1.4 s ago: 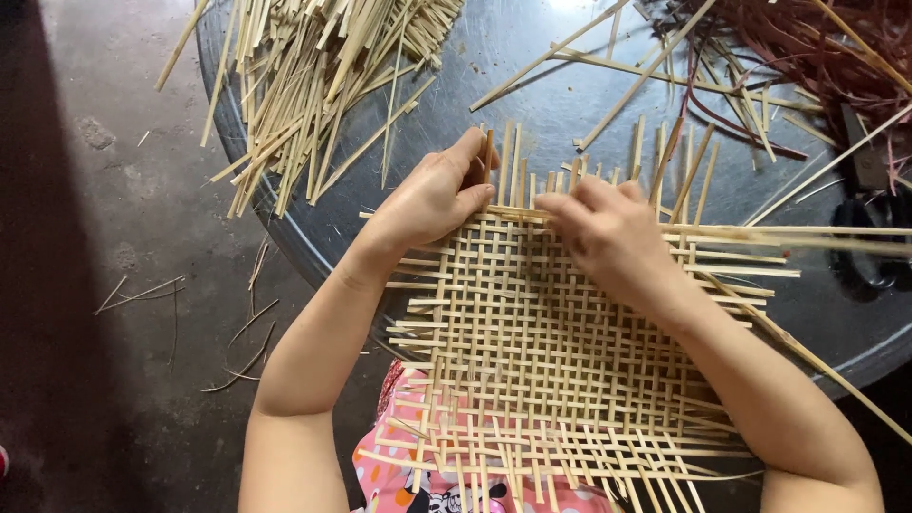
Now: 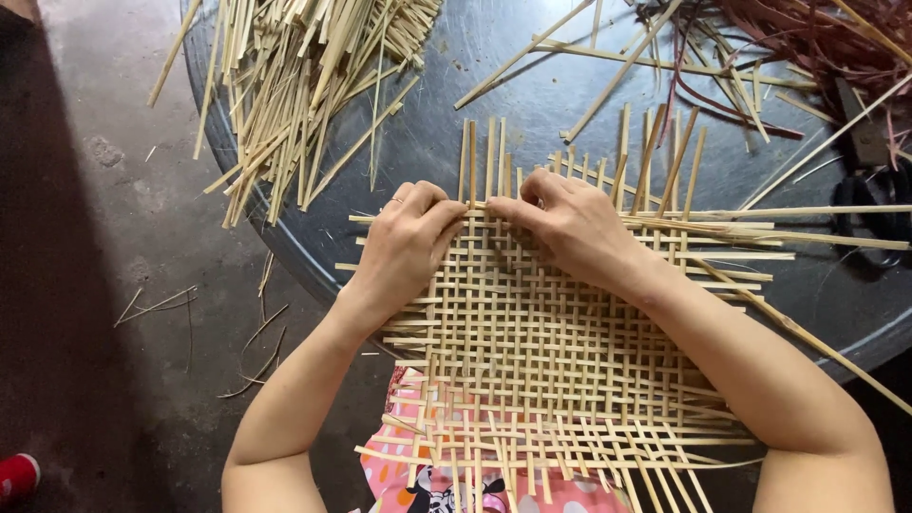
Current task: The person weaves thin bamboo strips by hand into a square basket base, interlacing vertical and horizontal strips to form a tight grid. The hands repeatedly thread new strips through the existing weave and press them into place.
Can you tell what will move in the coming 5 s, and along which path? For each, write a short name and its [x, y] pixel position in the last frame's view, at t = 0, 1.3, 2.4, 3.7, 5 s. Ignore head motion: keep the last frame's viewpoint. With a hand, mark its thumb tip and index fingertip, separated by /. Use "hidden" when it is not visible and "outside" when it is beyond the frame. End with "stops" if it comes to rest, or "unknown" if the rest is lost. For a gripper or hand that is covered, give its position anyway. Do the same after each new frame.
long thin bamboo strip: [705, 228] [712, 213] [704, 211] [705, 211] [735, 134]
left hand: [462, 220]/[463, 214] [464, 225]/[476, 219] [464, 225]/[476, 216] [471, 217]/[489, 199] [499, 208]/[504, 203]
right hand: [515, 220]/[488, 203] [516, 224]/[486, 208] [524, 219]/[489, 211] [520, 215]/[477, 208] [644, 153]/[638, 179]

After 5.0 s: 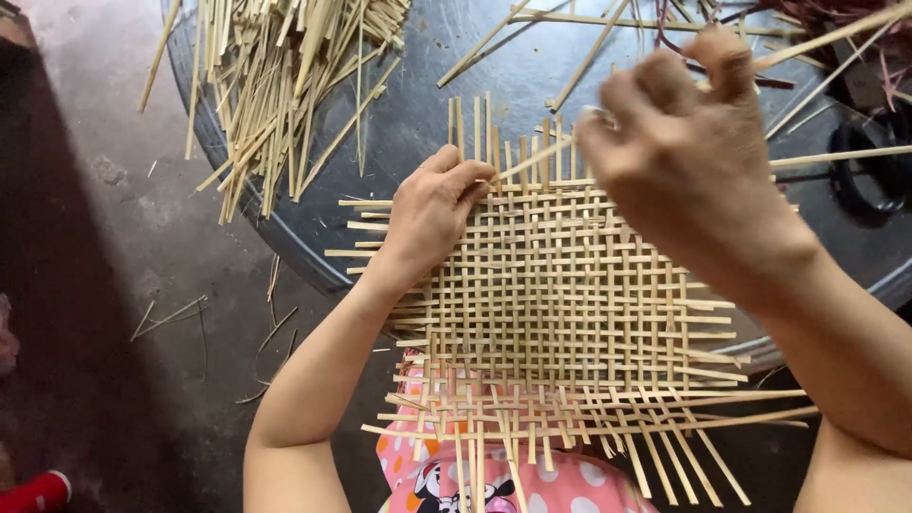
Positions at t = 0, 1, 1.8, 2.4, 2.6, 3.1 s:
woven bamboo basket base: [556, 296] [560, 308] [573, 305] [568, 311] [566, 311] [545, 293]
long thin bamboo strip: [712, 83] [615, 328] [713, 261] [627, 142] [602, 106] [621, 89]
left hand: [485, 184]/[490, 178] [478, 175]/[481, 176] [481, 172]/[483, 176] [482, 180]/[487, 180] [494, 173]/[486, 172] [490, 166]/[477, 172]
right hand: [620, 110]/[615, 137] [487, 102]/[493, 91] [490, 198]/[482, 197] [495, 138]/[488, 141] [484, 143]/[477, 139] [521, 180]/[505, 153]

